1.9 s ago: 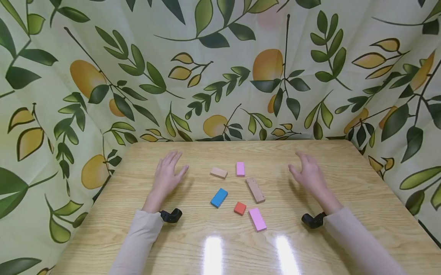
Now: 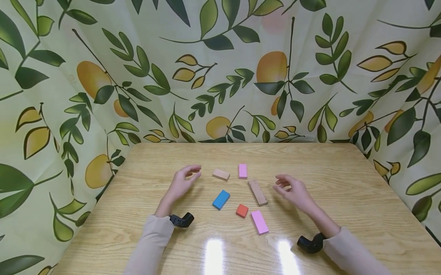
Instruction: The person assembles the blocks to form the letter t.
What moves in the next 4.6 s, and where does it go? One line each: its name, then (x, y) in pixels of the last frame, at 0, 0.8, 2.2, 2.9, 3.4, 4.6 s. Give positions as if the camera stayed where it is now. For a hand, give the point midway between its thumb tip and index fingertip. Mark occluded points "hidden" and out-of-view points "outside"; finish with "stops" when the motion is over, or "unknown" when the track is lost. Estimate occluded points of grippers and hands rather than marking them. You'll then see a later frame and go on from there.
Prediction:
left hand: (202, 171) (205, 172) (214, 187) (220, 197) (223, 200) (222, 201)
right hand: (278, 183) (268, 194) (260, 196) (258, 196) (257, 197) (255, 200)

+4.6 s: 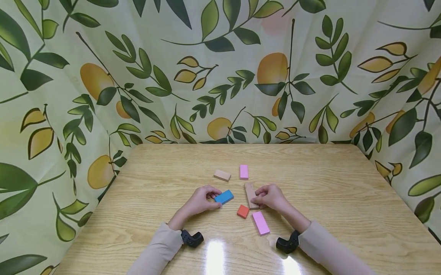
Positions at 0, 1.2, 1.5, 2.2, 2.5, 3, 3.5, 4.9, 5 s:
blue block: (224, 197) (224, 192) (224, 191) (225, 188) (225, 187) (226, 186) stops
long plain wooden block: (251, 196) (247, 198) (246, 198) (243, 200) (243, 200) (242, 201) (241, 201) stops
small red square block: (243, 211) (240, 212) (238, 211) (236, 212) (235, 212) (234, 213) (233, 214) stops
left hand: (223, 202) (223, 194) (223, 192) (223, 189) (224, 189) (225, 188) stops
right hand: (256, 201) (252, 203) (251, 203) (248, 205) (248, 206) (247, 207) (246, 207) (242, 207) (242, 207)

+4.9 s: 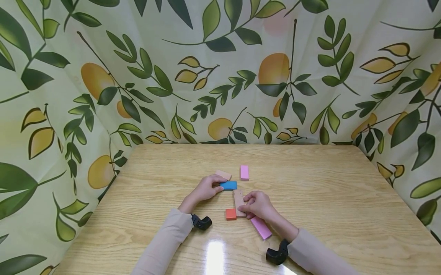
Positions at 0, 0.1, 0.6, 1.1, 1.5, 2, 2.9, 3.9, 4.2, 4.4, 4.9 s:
left hand: (227, 185) (228, 185) (228, 185) (228, 185) (228, 185) (228, 185) (227, 186) (230, 193) (232, 195) (234, 197) (239, 201)
right hand: (243, 208) (243, 208) (242, 207) (242, 207) (242, 206) (242, 206) (243, 206) (251, 196) (251, 194) (252, 192) (253, 186)

